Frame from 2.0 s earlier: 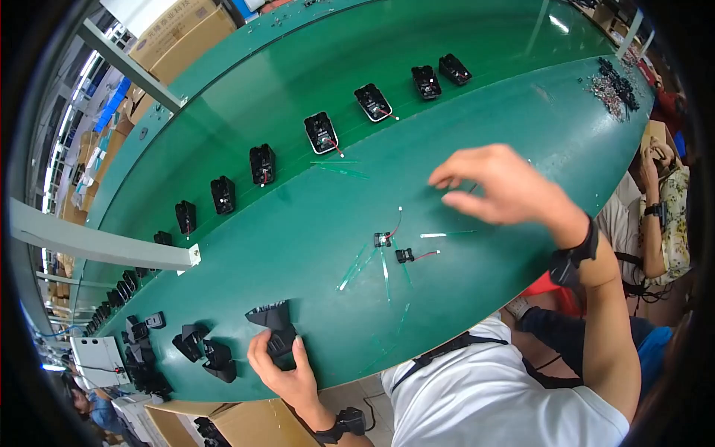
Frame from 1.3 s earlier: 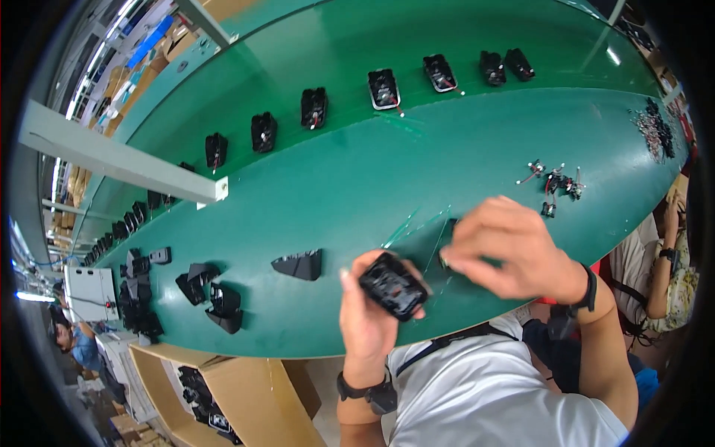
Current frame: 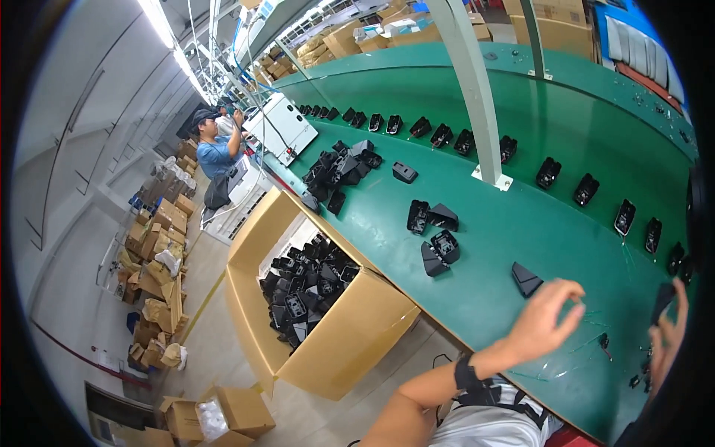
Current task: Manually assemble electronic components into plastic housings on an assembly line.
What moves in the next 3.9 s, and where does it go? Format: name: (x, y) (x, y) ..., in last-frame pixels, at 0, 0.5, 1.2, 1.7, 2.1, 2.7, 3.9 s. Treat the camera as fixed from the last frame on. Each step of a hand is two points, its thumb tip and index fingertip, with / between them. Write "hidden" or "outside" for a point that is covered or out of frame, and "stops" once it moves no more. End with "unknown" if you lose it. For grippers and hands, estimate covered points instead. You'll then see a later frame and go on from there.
black plastic housing: (664, 302) (679, 285) hidden hidden hidden hidden hidden
black plastic housing: (525, 279) (525, 279) (529, 286) (555, 331) (579, 358) (595, 351) (578, 335)
small wired electronic component: hidden hidden hidden (640, 347) (656, 340) (661, 339) (586, 350)
left hand: (578, 308)/(577, 293) (539, 282)/(524, 250) (513, 297)/(518, 256) (543, 356)/(551, 307) (573, 373)/(597, 324) (584, 371)/(610, 318) (562, 290)/(588, 334)

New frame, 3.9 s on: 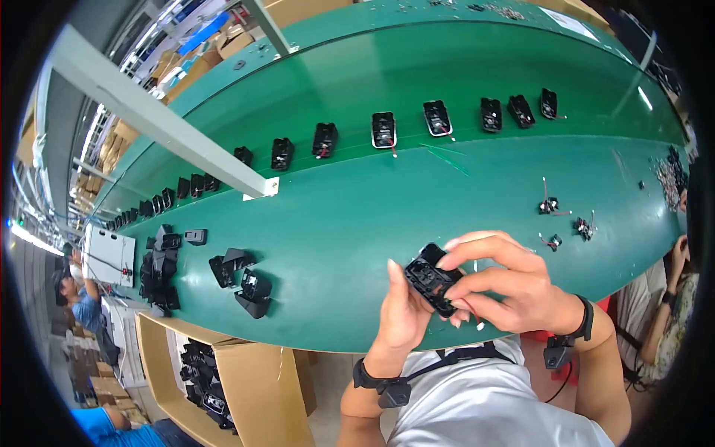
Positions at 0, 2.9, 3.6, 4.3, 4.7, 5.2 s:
black plastic housing: (433, 278) (546, 106) stops
black plastic housing: (252, 306) (252, 306) (252, 304) (257, 314) (311, 306) (464, 309)
small wired electronic component: hidden hidden (561, 200) (566, 202) (540, 232) (478, 288)
left hand: (371, 261)/(449, 265) (295, 288)/(251, 287) (288, 293)/(253, 285) (274, 306)/(241, 298) (342, 297)/(315, 275) (466, 300)/(467, 290)

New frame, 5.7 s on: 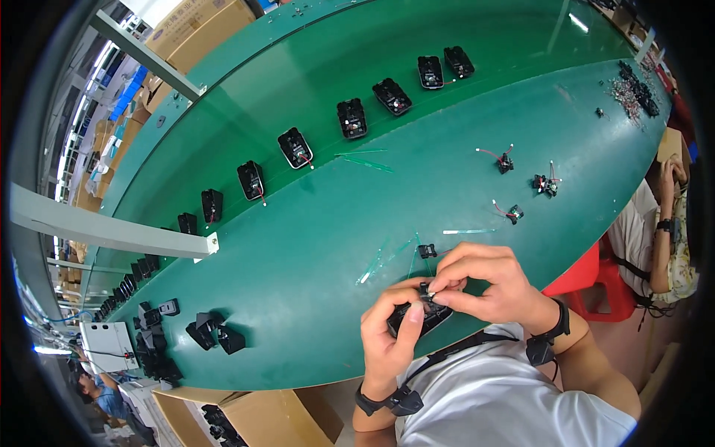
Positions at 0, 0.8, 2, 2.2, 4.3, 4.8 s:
black plastic housing: (418, 314) (411, 313) (436, 287) (475, 233) (480, 67) (480, 67)
small wired electronic component: (428, 294) (425, 317) hidden hidden hidden hidden
left hand: (416, 303)/(416, 295) (412, 336)/(402, 273) (417, 298)/(411, 258) (394, 393)/(381, 352) unknown
right hand: (439, 297)/(432, 284) (442, 317)/(441, 311) (472, 318)/(459, 302) (499, 258)/(487, 241) (536, 186)/(524, 150) (556, 202)/(546, 154)

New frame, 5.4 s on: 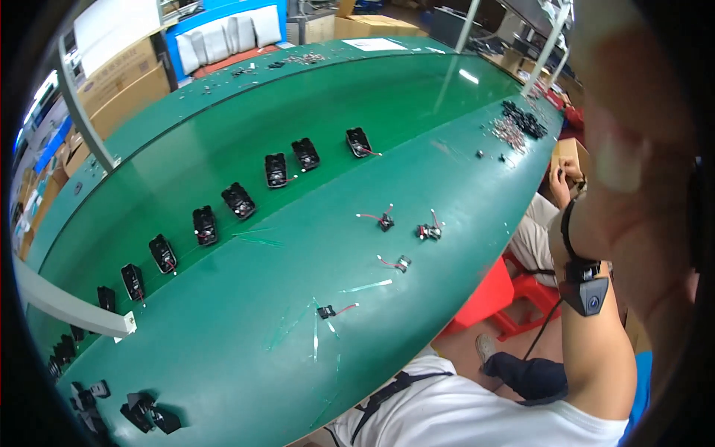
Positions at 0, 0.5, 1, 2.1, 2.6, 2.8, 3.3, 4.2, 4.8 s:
black plastic housing: (165, 419) (165, 419) (165, 419) hidden hidden hidden hidden (305, 382) (315, 383)
small wired electronic component: (385, 221) (385, 221) (385, 221) (381, 263) (344, 261) (341, 272) (332, 278) (339, 378) (349, 403)
right hand: (589, 232)/outside (542, 123)/outside (444, 266)/(419, 132) (378, 271)/(371, 258) (349, 266)/(339, 253) (337, 286)/(338, 276) (333, 287)/(328, 286) (350, 376)/(337, 369) (358, 395)/(348, 392)

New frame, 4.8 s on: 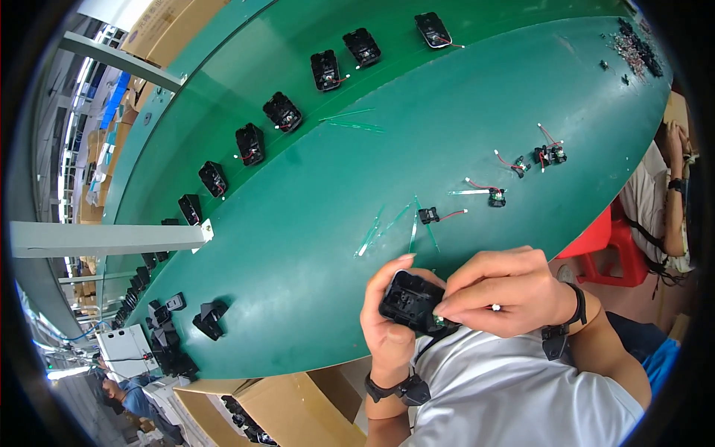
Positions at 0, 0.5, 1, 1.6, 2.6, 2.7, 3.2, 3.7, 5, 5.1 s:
black plastic housing: (416, 303) (420, 294) (429, 285) (437, 270) (488, 28) (481, 12) (459, 14) (405, 37) stops
pair of black plastic housings: (210, 318) (210, 318) (210, 318) (210, 318) (210, 318) (210, 318) (270, 281) (264, 294) stops
pile of black plastic housings: (168, 342) (168, 342) (168, 342) (168, 342) (168, 342) (168, 342) (168, 342) (168, 342) (183, 338) (184, 342)
left hand: (397, 333)/(398, 252) (399, 327)/(400, 252) (407, 307)/(410, 245) (424, 279)/(430, 226) (242, 296)/(212, 289) (219, 299)/(183, 300) (288, 263)/(257, 260) (207, 295)/(190, 291) (168, 346)/(169, 341) (172, 346)/(171, 340)
right hand: (454, 311)/(445, 308) (458, 302)/(452, 296) (462, 300)/(458, 294) (469, 308)/(458, 289) (508, 51)/(508, 41) (494, 22)/(492, 15) (474, 25)/(463, 9) (268, 264)/(229, 245) (168, 339)/(161, 321) (170, 341)/(164, 326)

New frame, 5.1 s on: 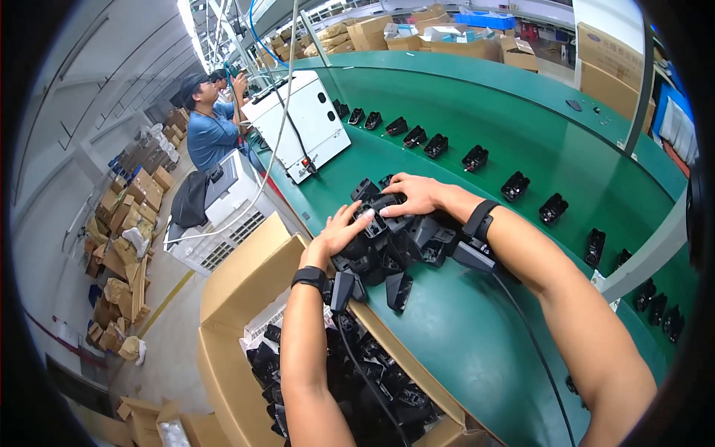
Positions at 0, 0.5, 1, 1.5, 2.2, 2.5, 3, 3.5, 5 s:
black plastic housing: hidden hidden (526, 238) (618, 350) stops
pile of black plastic housings: (389, 238) (464, 308) (502, 348) stops
black plastic housing: hidden (370, 192) (370, 192) (370, 192) (351, 179) (398, 183) (647, 227) hidden hidden
left hand: (370, 216)/(359, 200) (452, 282)/(435, 244) (431, 250)/(416, 219) (376, 200)/(364, 172) (362, 196)/(365, 161) (407, 169)/(415, 142) (567, 195)/(582, 162) unknown
right hand: (382, 215)/(385, 191) (464, 275)/(455, 242) (505, 278)/(507, 242) (549, 362)/(553, 334) (609, 401)/(623, 373) unknown

